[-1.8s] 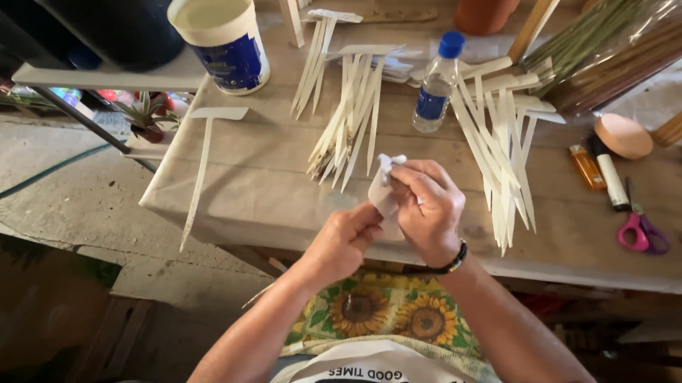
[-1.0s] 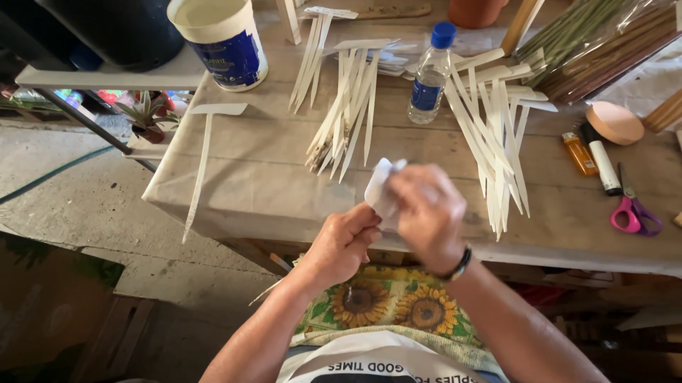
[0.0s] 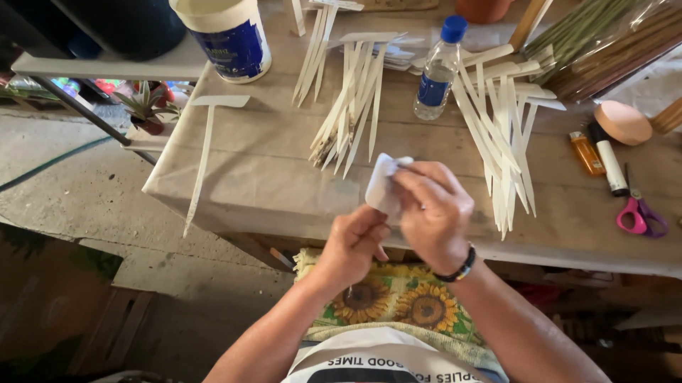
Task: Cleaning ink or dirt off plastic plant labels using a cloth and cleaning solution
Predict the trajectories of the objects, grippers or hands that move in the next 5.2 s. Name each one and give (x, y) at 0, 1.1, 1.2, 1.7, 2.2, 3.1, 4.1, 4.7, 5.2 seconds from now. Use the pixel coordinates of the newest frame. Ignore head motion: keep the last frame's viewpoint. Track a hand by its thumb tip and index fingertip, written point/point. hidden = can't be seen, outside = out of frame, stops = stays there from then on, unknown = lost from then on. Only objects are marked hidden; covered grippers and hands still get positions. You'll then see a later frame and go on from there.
white plastic T-shaped plant label: (215, 102) (215, 102) (215, 102) (215, 102) (215, 102) (215, 102) (215, 102) (216, 101) (299, 108)
small ink-stained white cloth wad: (396, 165) (377, 198) (398, 181) (376, 187) (372, 199) (378, 195) (404, 131) (400, 136) (410, 134)
left hand: (386, 228)/(395, 214) (375, 226)/(382, 214) (378, 226)/(386, 216) (384, 231)/(392, 222) (384, 235)/(392, 225) (368, 228)/(375, 214) (351, 38)/(342, 45) (221, 118)/(218, 120) (302, 154)/(299, 127)
right hand: (400, 175)/(393, 178) (392, 199)/(385, 209) (407, 185)/(401, 194) (391, 184)/(382, 193) (386, 198)/(377, 204) (395, 197)/(385, 204) (411, 138)/(405, 134) (406, 139)/(402, 142) (415, 141)/(412, 140)

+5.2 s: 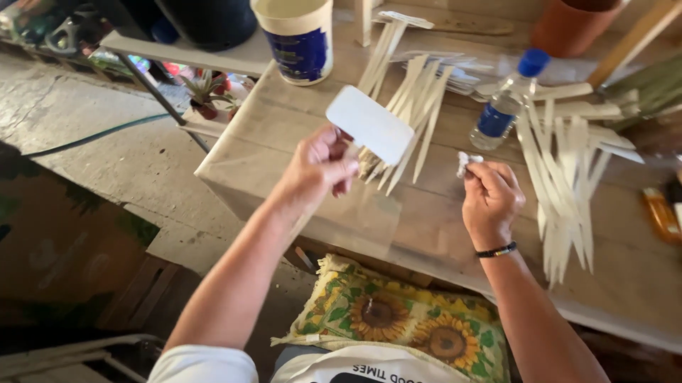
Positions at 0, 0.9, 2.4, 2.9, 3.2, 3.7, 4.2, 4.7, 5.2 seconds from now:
white plastic T-shaped plant label: (369, 126) (470, 229) (469, 243) (459, 212) (449, 213) (448, 236) (447, 231) stops
small ink-stained white cloth wad: (467, 163) (498, 199) (497, 213) (456, 242) (463, 232) (474, 216) (475, 219) (477, 241) (469, 232)
left hand: (359, 169)/(360, 142) (447, 271)/(463, 259) (451, 282)/(462, 275) (435, 260)/(445, 233) (431, 265)/(441, 244) (439, 279)/(452, 263) (440, 282)/(451, 269) (435, 271)/(449, 255) (436, 274)/(448, 258)
right hand: (471, 171)/(469, 169) (500, 209)/(492, 212) (508, 227)/(492, 231) (469, 250)/(459, 255) (481, 238)/(469, 246) (494, 223)/(478, 231) (481, 232)/(471, 244) (489, 247)/(492, 239) (483, 247)/(477, 246)

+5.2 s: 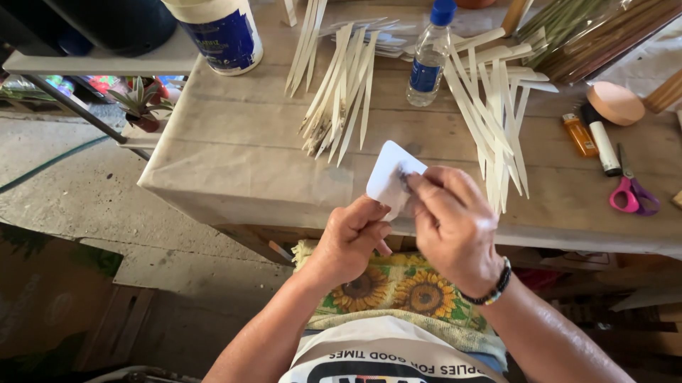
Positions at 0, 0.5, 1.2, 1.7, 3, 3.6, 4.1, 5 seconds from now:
white plastic T-shaped plant label: (389, 178) (386, 183) (384, 202) (362, 194) (345, 200) (351, 204) (352, 204) (351, 197)
small ink-stained white cloth wad: (404, 177) (400, 164) (414, 180) (366, 202) (335, 197) (348, 181) (349, 181) (356, 211)
left hand: (387, 226)/(395, 208) (388, 231)/(393, 216) (366, 217)/(366, 207) (351, 219)/(345, 204) (339, 216)/(338, 218) (340, 216)/(341, 216) stops
right hand: (419, 188)/(413, 187) (415, 168)/(413, 177) (421, 187)/(421, 184) (381, 206)/(373, 204) (347, 189)/(342, 197) (357, 179)/(352, 181) (359, 178)/(353, 181) (367, 202)/(359, 209)

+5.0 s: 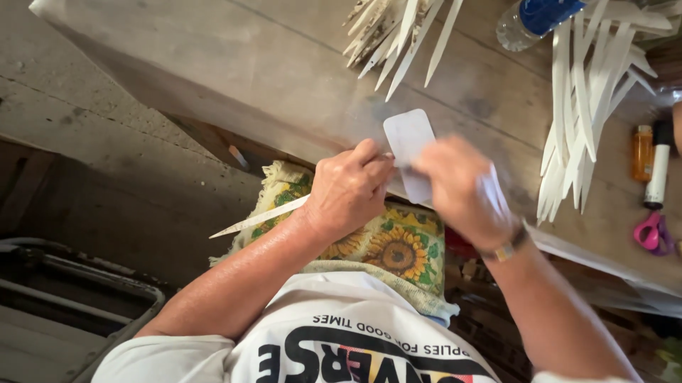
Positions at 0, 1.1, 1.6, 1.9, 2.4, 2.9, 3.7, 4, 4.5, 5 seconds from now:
white plastic T-shaped plant label: (409, 147) (408, 159) (414, 157) (416, 153) (416, 147) (417, 148) (416, 160) (421, 154) (423, 153) (425, 158)
small ink-stained white cloth wad: (407, 167) (399, 117) (416, 137) (424, 187) (408, 171) (410, 176) (407, 142) (423, 191) (425, 170) (435, 201)
right hand: (428, 161)/(413, 167) (418, 116)/(405, 119) (432, 132)/(423, 136) (438, 178)/(424, 186) (435, 169)/(415, 175) (436, 174)/(419, 183) (421, 133)/(407, 139) (446, 186)/(428, 195) (442, 167)/(428, 173) (459, 199)/(438, 206)

